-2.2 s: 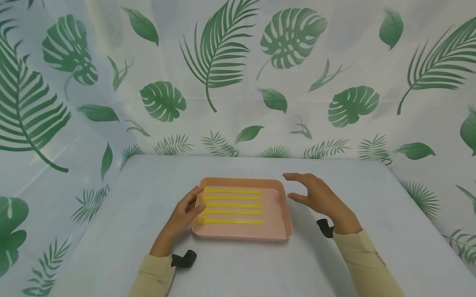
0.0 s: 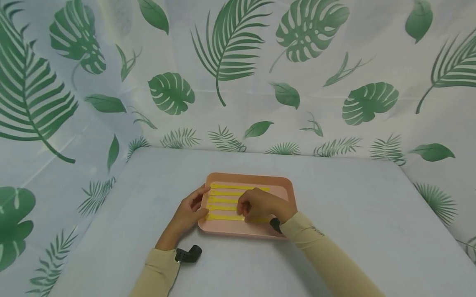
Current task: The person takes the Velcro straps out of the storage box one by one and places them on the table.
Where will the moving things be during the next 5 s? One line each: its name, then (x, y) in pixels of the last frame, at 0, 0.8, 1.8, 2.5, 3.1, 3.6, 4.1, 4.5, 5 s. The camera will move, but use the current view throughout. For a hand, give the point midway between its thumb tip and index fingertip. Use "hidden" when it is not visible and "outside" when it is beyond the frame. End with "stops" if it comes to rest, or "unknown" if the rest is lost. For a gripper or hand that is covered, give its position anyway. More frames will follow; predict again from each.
yellow Velcro strap: (239, 218) (252, 211) (283, 196) (316, 202) (311, 207) (311, 211) stops
right hand: (252, 217) (264, 209) (294, 192) (321, 193) (316, 200) (315, 206) (318, 203) (311, 189) (298, 182)

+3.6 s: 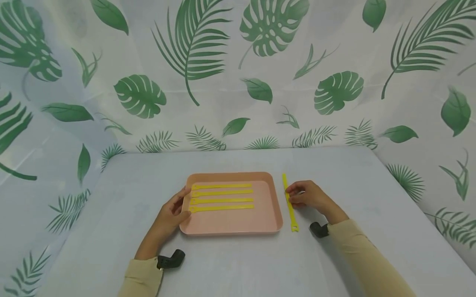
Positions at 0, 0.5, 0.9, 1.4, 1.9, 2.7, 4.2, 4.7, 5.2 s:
right hand: (295, 197) (297, 194) (289, 181) (275, 176) (260, 178) (243, 187) (234, 205) (236, 206) (241, 202)

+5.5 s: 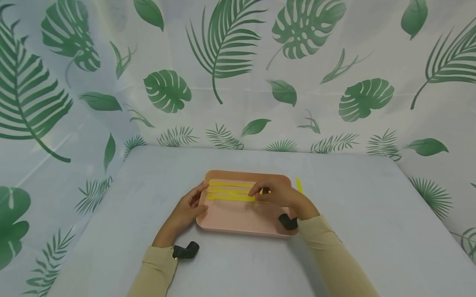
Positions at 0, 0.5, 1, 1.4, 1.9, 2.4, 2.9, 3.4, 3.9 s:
yellow Velcro strap: (251, 198) (266, 191) (279, 188) (278, 186) (291, 187) (304, 189) (314, 195) (318, 199) (320, 206)
right hand: (261, 198) (273, 189) (279, 184) (286, 179) (299, 182) (313, 183) (321, 189) (324, 195) (326, 200)

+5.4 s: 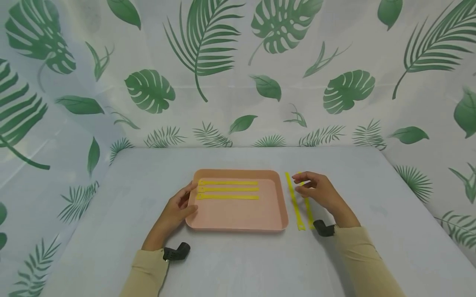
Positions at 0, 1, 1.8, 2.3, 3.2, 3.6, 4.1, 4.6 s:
right hand: (301, 183) (278, 177) (263, 178) (256, 181) (243, 187) (240, 192) (239, 195) (241, 196)

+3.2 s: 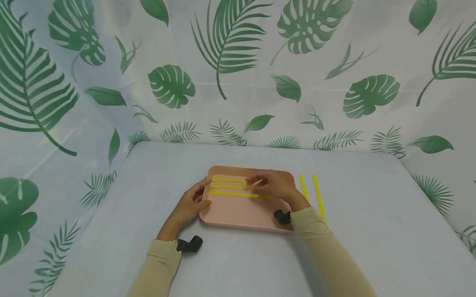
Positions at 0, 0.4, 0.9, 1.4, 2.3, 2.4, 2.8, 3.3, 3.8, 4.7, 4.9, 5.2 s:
yellow Velcro strap: (240, 195) (240, 195) (241, 194) (242, 196) (251, 189) (252, 189) (261, 188) (267, 185) (278, 184) (304, 191) (310, 193) (319, 193)
right hand: (258, 186) (254, 192) (252, 194) (254, 196) (263, 186) (264, 185) (268, 182) (273, 180) (286, 180) (312, 184) (317, 186) (326, 186)

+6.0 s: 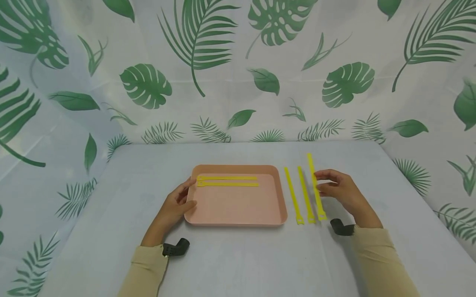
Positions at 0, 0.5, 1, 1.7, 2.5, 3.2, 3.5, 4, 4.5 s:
yellow Velcro strap: (315, 187) (318, 191) (316, 194) (299, 192) stops
right hand: (322, 181) (322, 185) (323, 188) (319, 182) (299, 174) (284, 168) (280, 168) (270, 168) (261, 169)

